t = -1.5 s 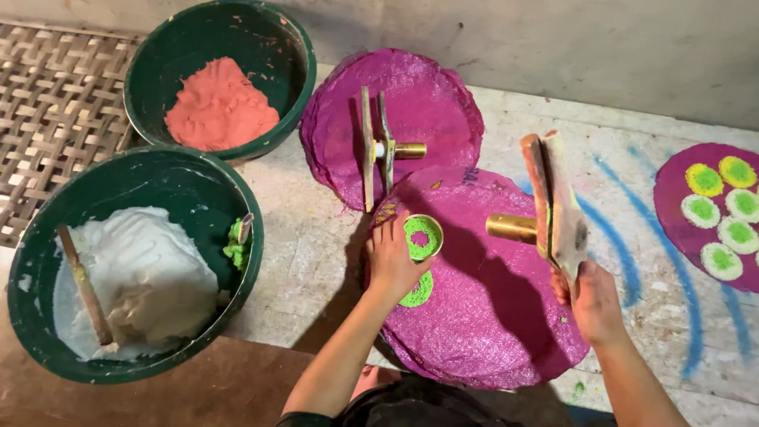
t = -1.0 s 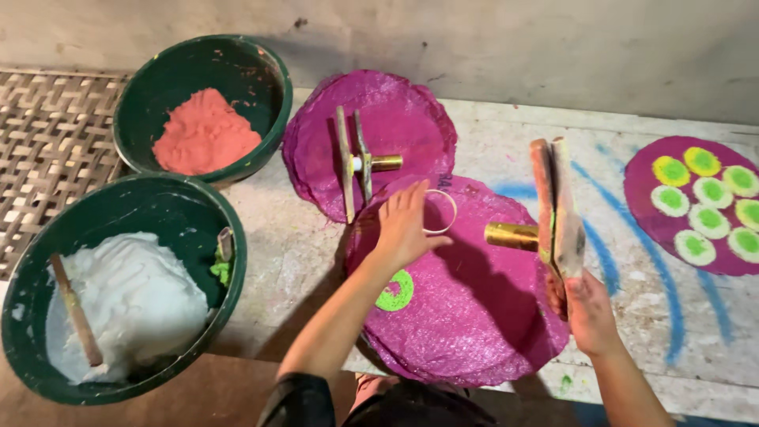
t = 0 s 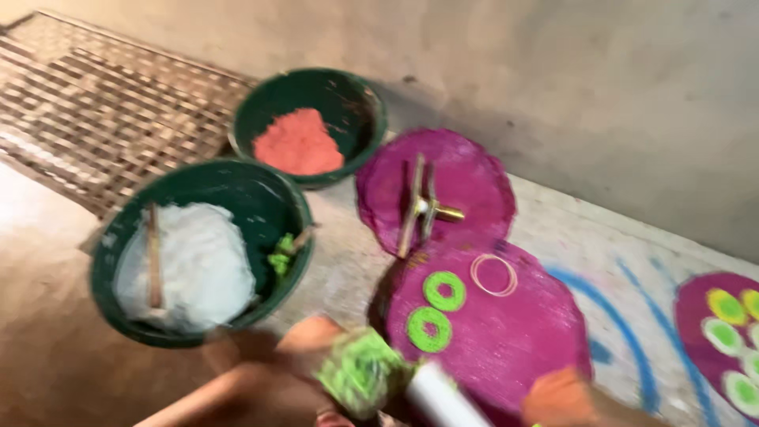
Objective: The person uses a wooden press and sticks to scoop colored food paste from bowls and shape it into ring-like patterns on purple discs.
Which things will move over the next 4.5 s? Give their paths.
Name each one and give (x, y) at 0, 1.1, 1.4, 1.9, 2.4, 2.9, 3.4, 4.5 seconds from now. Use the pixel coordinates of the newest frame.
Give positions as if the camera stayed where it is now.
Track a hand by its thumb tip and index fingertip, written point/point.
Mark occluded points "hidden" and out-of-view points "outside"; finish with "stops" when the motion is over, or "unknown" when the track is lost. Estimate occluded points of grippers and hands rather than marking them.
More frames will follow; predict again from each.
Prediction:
wooden press with brass nozzle and green paste: (374, 380) (164, 268) (162, 268) (163, 263) (188, 240) (247, 250) (230, 241) (227, 223)
flat wooden stick with green paste on its tip: (301, 240) (320, 224) (332, 243) (329, 254) (299, 238) (315, 226) (325, 205) (312, 233)
left hand: (368, 395)/(372, 393) (182, 279)/(164, 258) (178, 275)/(160, 255) (179, 273)/(163, 255) (200, 243)/(176, 217) (252, 277)/(257, 252) (243, 259)/(244, 227) (237, 237)/(241, 205)
right hand: (533, 390)/(523, 376) (289, 238)/(294, 237) (305, 255)/(307, 252) (301, 268)/(297, 270) (298, 234)/(284, 230) (261, 249)/(247, 244) (259, 229)/(256, 225) (236, 235)/(238, 226)

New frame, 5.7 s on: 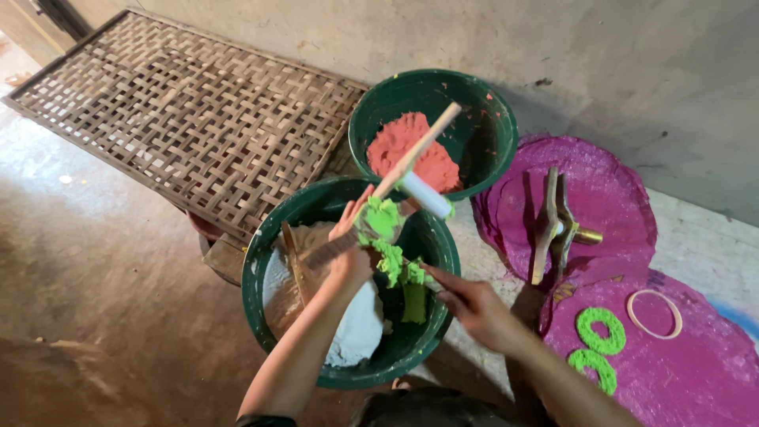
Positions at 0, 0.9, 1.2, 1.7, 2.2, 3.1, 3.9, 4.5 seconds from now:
wooden press with brass nozzle and green paste: (382, 213) (371, 194) (589, 339) outside outside outside (644, 410) (611, 340)
flat wooden stick with green paste on its tip: (436, 286) (483, 272) (483, 239) stops
large purple disc with green rings: (652, 356) (652, 356) (652, 356) (652, 356) (659, 393) (646, 377) (664, 380) (664, 380)
left hand: (392, 221)/(386, 194) (384, 232)/(379, 212) (536, 389)/(551, 348) outside (627, 306)/(626, 276) (557, 404)/(517, 344) (595, 290)/(651, 293) (532, 258)/(543, 275)
right hand: (440, 295)/(425, 263) (462, 274)/(447, 247) (720, 316)/(685, 225) outside outside outside outside (663, 373)/(643, 398)

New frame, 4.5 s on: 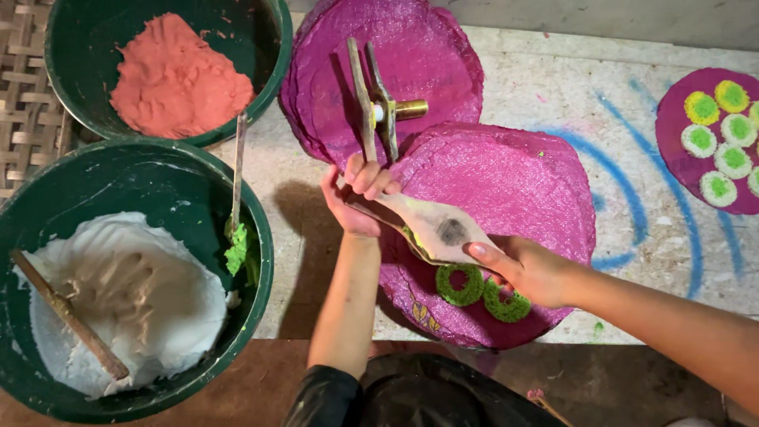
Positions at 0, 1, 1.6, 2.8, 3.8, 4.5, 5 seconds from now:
wooden press with brass nozzle and green paste: (429, 228) (459, 224) (605, 232) (607, 244) (452, 166) (454, 165) (531, 144)
thin pale ring mold: (486, 164) (486, 164) (432, 234) (455, 189) stops
left hand: (331, 168)/(349, 185) (373, 176)/(397, 174) (436, 263)/(429, 197) (421, 282)/(435, 266) (375, 107)/(384, 122) (383, 105)/(386, 122) (456, 149)/(437, 131)
right hand: (474, 245)/(473, 264) (512, 242)/(525, 268) (671, 289)/(580, 280) (662, 302)/(575, 289) (491, 173)/(495, 201) (492, 174)/(491, 186) (586, 165)/(569, 191)

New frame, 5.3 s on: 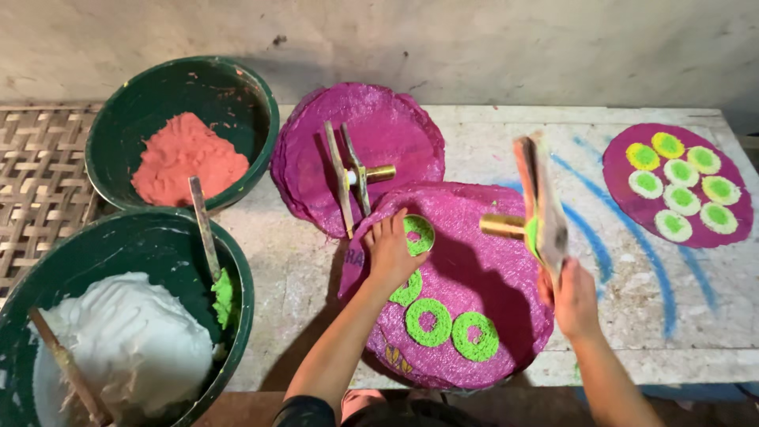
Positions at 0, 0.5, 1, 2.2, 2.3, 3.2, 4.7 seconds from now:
wooden press with brass nozzle and green paste: (537, 219) (524, 284) outside (88, 403) (90, 404) (112, 354) (104, 300)
thin pale ring mold: (415, 236) (446, 219) stops
flat wooden stick with green paste on its tip: (206, 232) (206, 232) (206, 232) (253, 228) (255, 250) (213, 288) (219, 274)
left hand: (429, 255)/(400, 208) (498, 298)/(507, 272) outside (121, 397)/(84, 389) (117, 396)/(80, 388) (125, 357)/(73, 334) (123, 306)/(83, 279)
right hand: (577, 260)/(544, 278) (552, 340)/(549, 323) outside/(401, 417) (237, 263)/(244, 259) (241, 277)/(245, 274) (187, 305)/(190, 298) (187, 300)/(170, 291)

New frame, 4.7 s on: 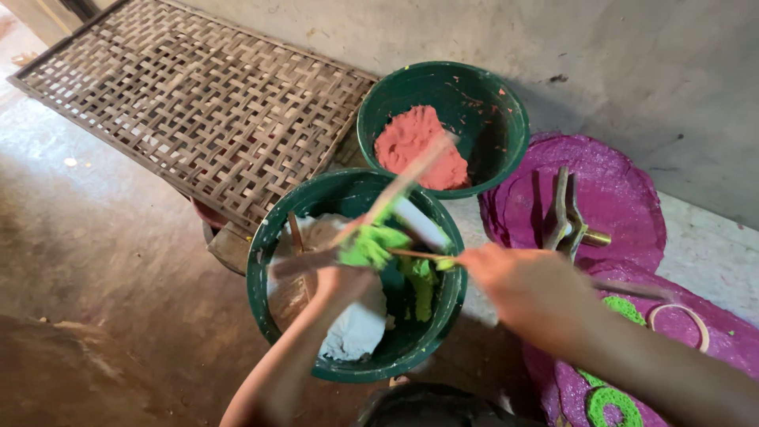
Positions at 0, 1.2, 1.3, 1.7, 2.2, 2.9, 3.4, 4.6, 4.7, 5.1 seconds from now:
wooden press with brass nozzle and green paste: (374, 237) (372, 219) (372, 218) (374, 215) (385, 259) (387, 258) (389, 258) (347, 183) (384, 206) (613, 365)
flat wooden stick with green paste on its tip: (498, 268) (423, 285) (440, 268) (429, 281) (487, 264) (484, 261) (500, 276) (480, 269) (472, 258) (421, 218)
left hand: (383, 248)/(370, 214) (382, 243)/(359, 193) (384, 237)/(371, 200) (387, 235)/(361, 187) (403, 285)/(404, 242) (407, 293)/(403, 243) (399, 275)/(404, 241) (363, 215)/(359, 195) (393, 254)/(393, 228) (539, 390)/(551, 348)
right hand: (483, 278)/(469, 263) (438, 299)/(419, 265) (452, 284)/(435, 254) (442, 293)/(421, 266) (423, 285)/(419, 277) (421, 284)/(418, 277) (434, 286)/(431, 278) (457, 283)/(447, 261) (467, 270)/(461, 244) (717, 384)/(698, 283)

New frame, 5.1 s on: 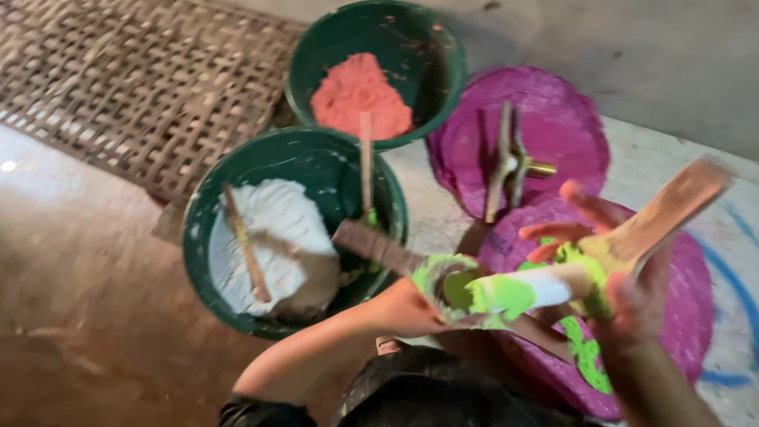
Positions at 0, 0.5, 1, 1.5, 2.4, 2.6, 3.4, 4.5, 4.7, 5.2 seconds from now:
wooden press with brass nozzle and green paste: (528, 285) (573, 340) (724, 366) (751, 345) (669, 333) (694, 341) (637, 312) (593, 270) (589, 281) outside
thin pale ring mold: (612, 245) (612, 245) (612, 245) (612, 245) (612, 245) (571, 291) stops
large purple disc with green rings: (599, 302) (599, 302) (582, 307) (590, 307) (635, 290) stops
left hand: (470, 319)/(480, 279) (566, 371)/(586, 340) (531, 234)/(521, 211) (493, 305)/(472, 286) (523, 321)/(479, 277) (554, 325)/(557, 258) (557, 218)/(601, 220) (530, 190)/(539, 204) (529, 207)/(540, 217) (550, 326)/(575, 264)
right hand: (607, 286)/(597, 191) (602, 372)/(640, 314) outside/(666, 386) (699, 407)/(687, 363) (650, 406)/(632, 359) (668, 412)/(635, 367) (696, 353)/(645, 390) (629, 307)/(622, 339) (628, 321)/(625, 361) outside/(732, 389)

